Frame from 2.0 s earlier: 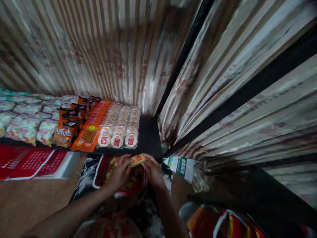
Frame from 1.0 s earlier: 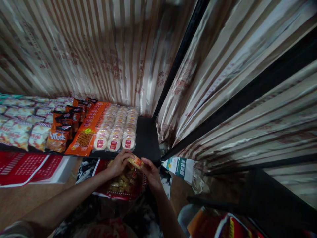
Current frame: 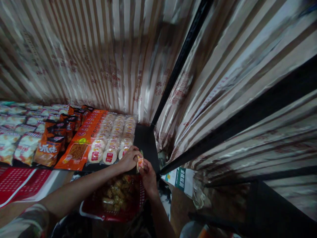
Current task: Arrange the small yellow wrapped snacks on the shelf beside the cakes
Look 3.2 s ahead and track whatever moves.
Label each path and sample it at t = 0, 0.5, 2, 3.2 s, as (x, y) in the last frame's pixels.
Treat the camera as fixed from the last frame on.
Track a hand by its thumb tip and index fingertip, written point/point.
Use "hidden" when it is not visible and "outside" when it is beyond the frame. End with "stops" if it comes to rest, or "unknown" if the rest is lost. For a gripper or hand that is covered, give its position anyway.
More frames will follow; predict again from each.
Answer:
small yellow wrapped snack: (140, 161) (144, 151) (150, 127) (150, 123)
left hand: (136, 157)/(142, 158) (140, 149)/(145, 150) (147, 125)/(149, 125) (148, 122)/(148, 121)
right hand: (139, 166)/(141, 160) (142, 155)/(143, 150) (150, 131)/(150, 128) (146, 133)/(149, 128)

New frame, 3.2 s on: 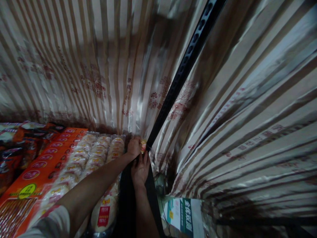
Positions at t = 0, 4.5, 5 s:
left hand: (140, 144)/(141, 142) outside outside
right hand: (138, 161)/(141, 152) outside unknown

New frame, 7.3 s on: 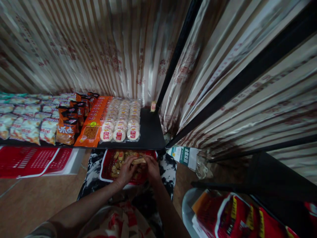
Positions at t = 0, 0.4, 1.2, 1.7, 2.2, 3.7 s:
small yellow wrapped snack: (139, 161) (140, 158) (141, 155) (142, 153) (145, 148) (151, 121)
left hand: (136, 165)/(138, 159) (137, 163)/(137, 159) (138, 153)/(137, 152) (142, 152)/(139, 146) (144, 149)/(142, 142) (149, 121)/(150, 116)

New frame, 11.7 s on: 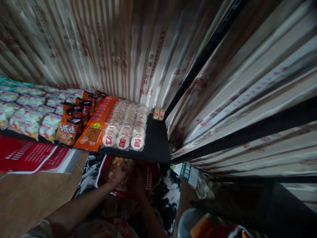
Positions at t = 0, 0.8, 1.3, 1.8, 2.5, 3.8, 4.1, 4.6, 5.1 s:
small yellow wrapped snack: hidden hidden (137, 170) (142, 170) (153, 155) (159, 140) (159, 139) (158, 135) (157, 131)
left hand: (125, 170)/(125, 170) (128, 169)/(128, 170) (134, 170)/(133, 170) (138, 172)/(139, 168) (148, 157)/(151, 151) (157, 139)/(158, 137) (156, 136)/(157, 134) (156, 132)/(157, 131) (153, 127)/(155, 124)

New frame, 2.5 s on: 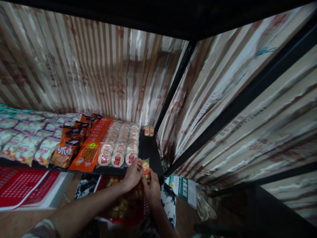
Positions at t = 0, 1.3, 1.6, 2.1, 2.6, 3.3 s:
small yellow wrapped snack: (146, 169) (150, 155) (150, 154) (149, 150) (148, 146) (147, 139)
left hand: (141, 171)/(143, 164) (148, 153)/(149, 152) (147, 151)/(148, 149) (146, 148)/(148, 147) (144, 143)/(146, 140) (145, 140)/(146, 139)
right hand: (145, 174)/(147, 168) (148, 162)/(151, 156) (148, 159)/(151, 155) (148, 156)/(150, 152) (146, 151)/(150, 147) (147, 144)/(148, 140)

